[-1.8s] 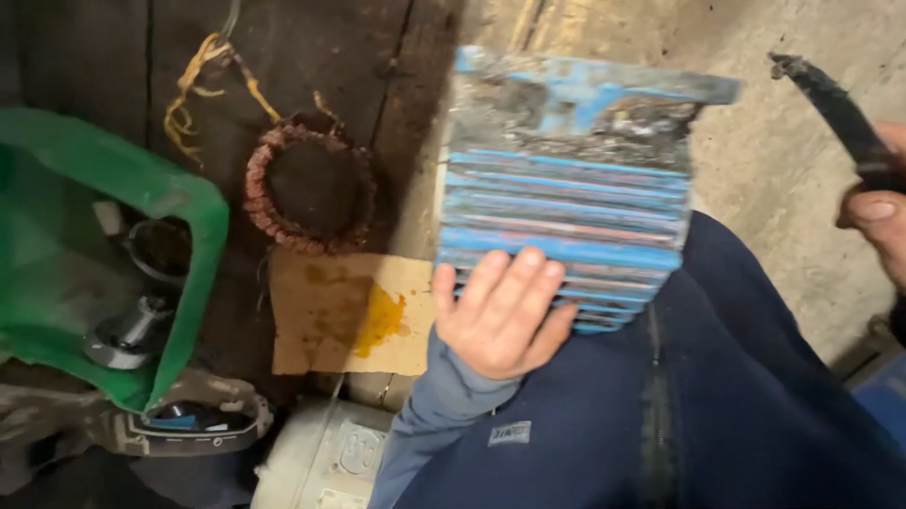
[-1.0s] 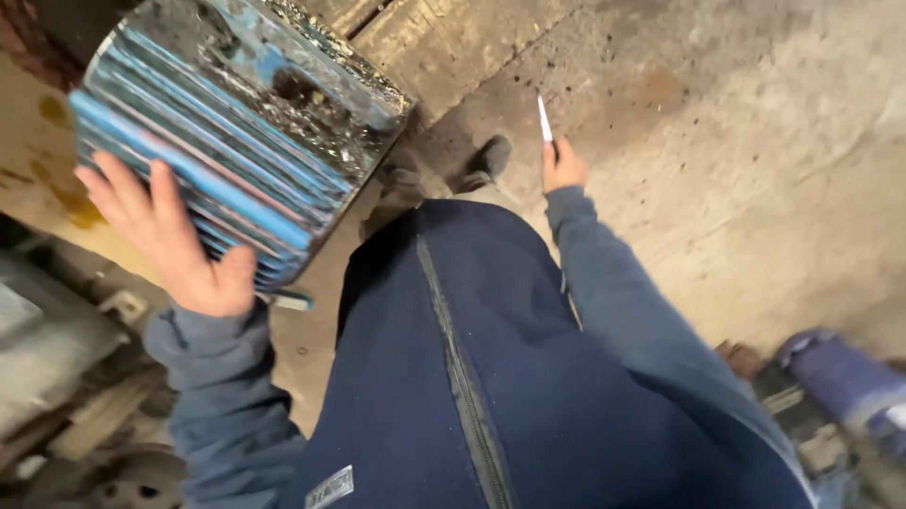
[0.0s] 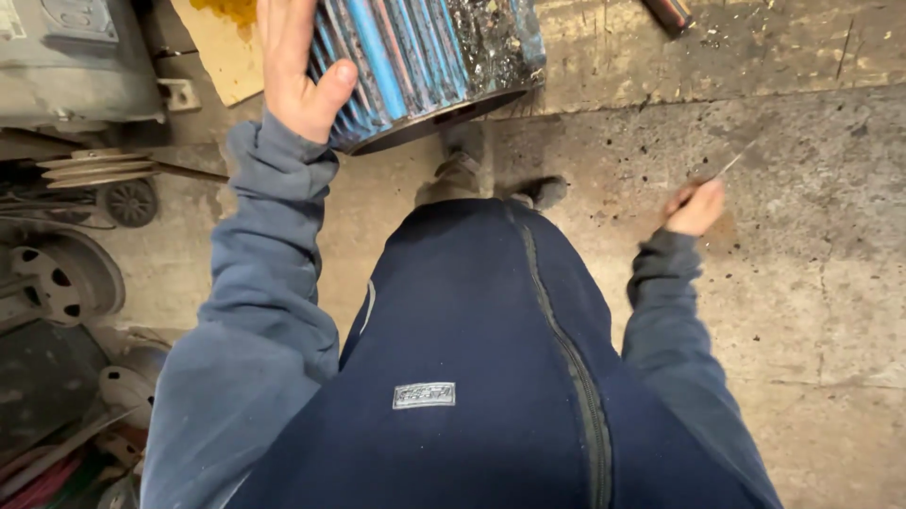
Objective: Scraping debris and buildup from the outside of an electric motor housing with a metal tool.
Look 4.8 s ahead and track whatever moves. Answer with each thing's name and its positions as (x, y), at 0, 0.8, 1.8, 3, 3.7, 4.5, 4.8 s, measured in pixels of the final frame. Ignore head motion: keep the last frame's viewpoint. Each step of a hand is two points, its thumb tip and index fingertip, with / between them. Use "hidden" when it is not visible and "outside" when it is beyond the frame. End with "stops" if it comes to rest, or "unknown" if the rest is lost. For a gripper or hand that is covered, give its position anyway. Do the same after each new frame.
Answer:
blue finned motor housing: (425, 59) outside outside outside stops
metal knife with dark handle: (725, 170) (615, 193) (557, 148) (552, 120) (540, 102) (543, 50) (546, 140)
left hand: (353, 73)/outside (391, 17)/outside (392, 13)/outside outside outside outside outside
right hand: (718, 181)/(697, 182) (606, 216)/(610, 216) (575, 180)/(581, 151) (560, 153)/(581, 125) (551, 132)/(573, 119) (547, 92)/(573, 58) (554, 172)/(574, 150)

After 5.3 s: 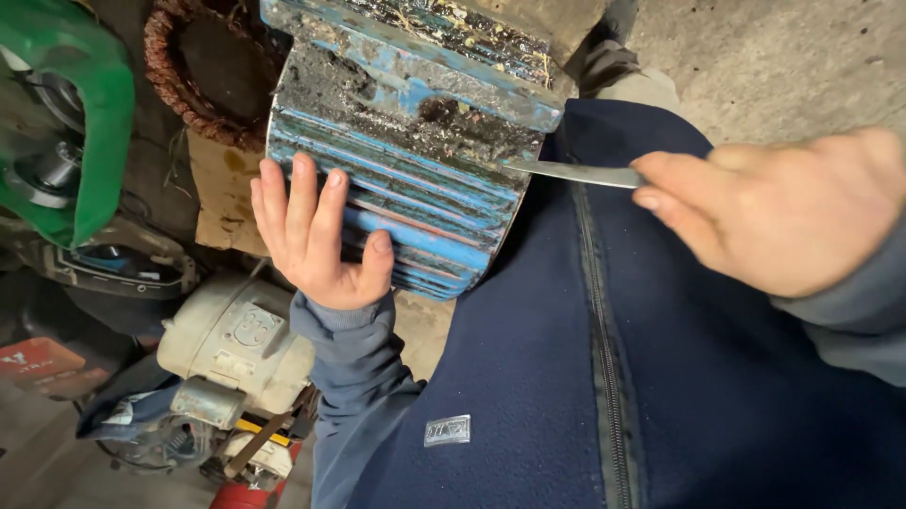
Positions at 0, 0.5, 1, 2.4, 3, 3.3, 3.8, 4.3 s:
blue finned motor housing: (406, 148) (406, 153) (404, 171) (386, 162) (388, 163) (383, 174) (380, 173) (373, 169)
metal knife with dark handle: (597, 175) (570, 156) (560, 156) (554, 159) (560, 145) (551, 148) (603, 178) (535, 164)
left hand: (385, 228)/(334, 170) (388, 229)/(335, 171) (385, 237)/(334, 182) (375, 236)/(327, 181) (374, 237)/(328, 184) (375, 238)/(331, 185) (367, 238)/(325, 186) (365, 236)/(321, 185)
right hand: (645, 197)/(651, 165) (603, 179)/(615, 156) (576, 174)/(586, 151) (580, 193)/(589, 154) (591, 175)/(599, 146) (573, 176)/(578, 145) (646, 202)/(642, 167) (573, 192)/(576, 157)

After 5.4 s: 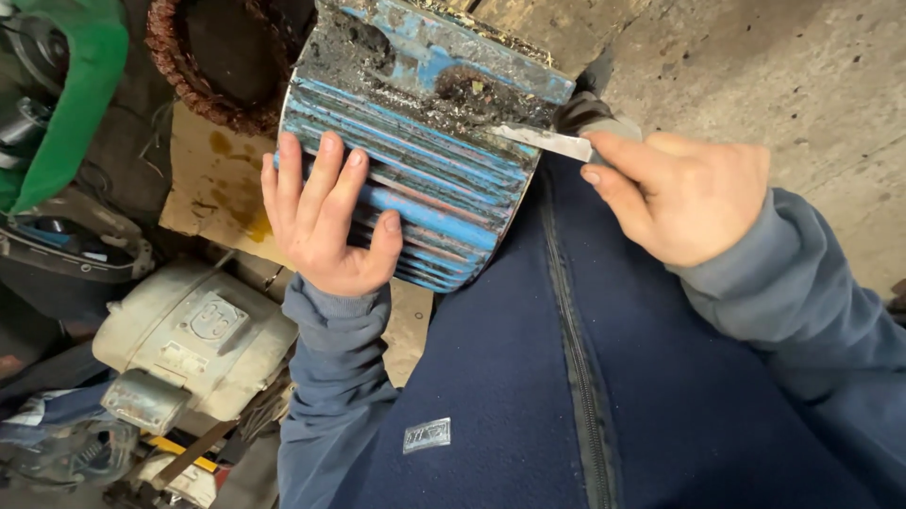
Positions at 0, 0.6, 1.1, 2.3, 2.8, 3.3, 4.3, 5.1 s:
metal knife with dark handle: (558, 144) (538, 145) (588, 177) (563, 165) (597, 158) (562, 147) outside (704, 98)
left hand: (394, 208)/(358, 153) (396, 210)/(359, 156) (387, 206)/(355, 154) (385, 208)/(354, 157) (379, 207)/(354, 163) (384, 206)/(358, 161) (381, 214)/(353, 166) (372, 193)/(342, 156)
right hand: (590, 174)/(595, 141) (552, 171)/(559, 144) (623, 222)/(618, 175) (582, 196)/(557, 173) (629, 181)/(624, 148) (593, 173)/(583, 137) outside (708, 110)/(694, 122)

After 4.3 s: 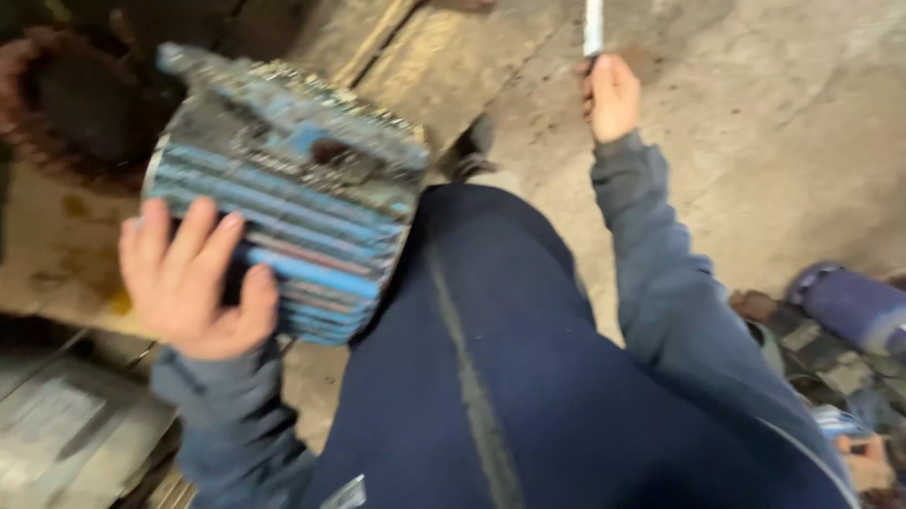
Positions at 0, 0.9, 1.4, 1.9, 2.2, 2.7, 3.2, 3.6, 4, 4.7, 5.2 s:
blue finned motor housing: (290, 201) (293, 187) (281, 175) (293, 199) (328, 218) (326, 205) (326, 180) (327, 177) (327, 182) (333, 185) (324, 192)
metal knife with dark handle: (593, 31) (571, 151) (546, 114) (607, 66) (584, 58) (571, 130) (511, 196) (501, 215) (455, 213) (398, 206) (379, 202)
left hand: (269, 262)/(237, 218) (257, 242)/(224, 209) (238, 245)/(198, 208) (261, 248)/(224, 219) (285, 260)/(255, 222) (284, 254)/(262, 217) (286, 262)/(263, 223) (285, 264)/(266, 228) (270, 264)/(258, 235) stops
right hand: (604, 59)/(582, 74) (575, 161)/(567, 171) (555, 133)/(556, 137) (602, 97)/(590, 101) (585, 86)/(586, 108) (593, 154)/(592, 153) (573, 226)/(550, 198) (565, 257)/(529, 220) (518, 270)/(478, 226) (476, 266)/(419, 209) (453, 255)/(399, 206)

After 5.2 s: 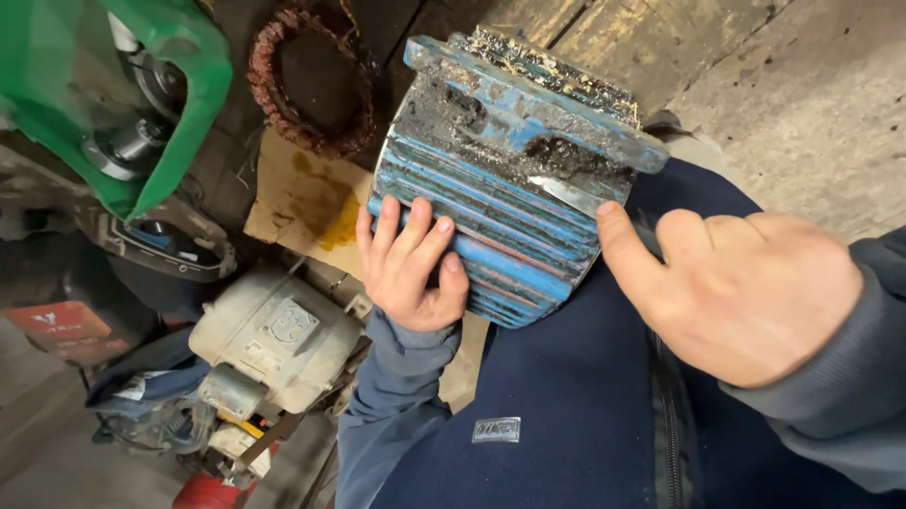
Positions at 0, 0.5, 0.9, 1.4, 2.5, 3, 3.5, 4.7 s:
blue finned motor housing: (510, 177) (504, 176) (496, 180) (496, 185) (489, 184) (490, 188) (488, 191) (488, 211)
metal knife with dark handle: (580, 201) (575, 191) (569, 195) (559, 199) (536, 191) (524, 190) (515, 192) (632, 124)
left hand: (452, 250)/(445, 218) (449, 250)/(444, 216) (444, 254)/(443, 218) stops
right hand: (662, 272)/(604, 207) (657, 254)/(604, 200) (627, 239)/(593, 202) (610, 237)/(578, 201) (604, 240)/(554, 188) (591, 242)/(543, 191) (581, 239)/(532, 192) (690, 171)/(700, 141)

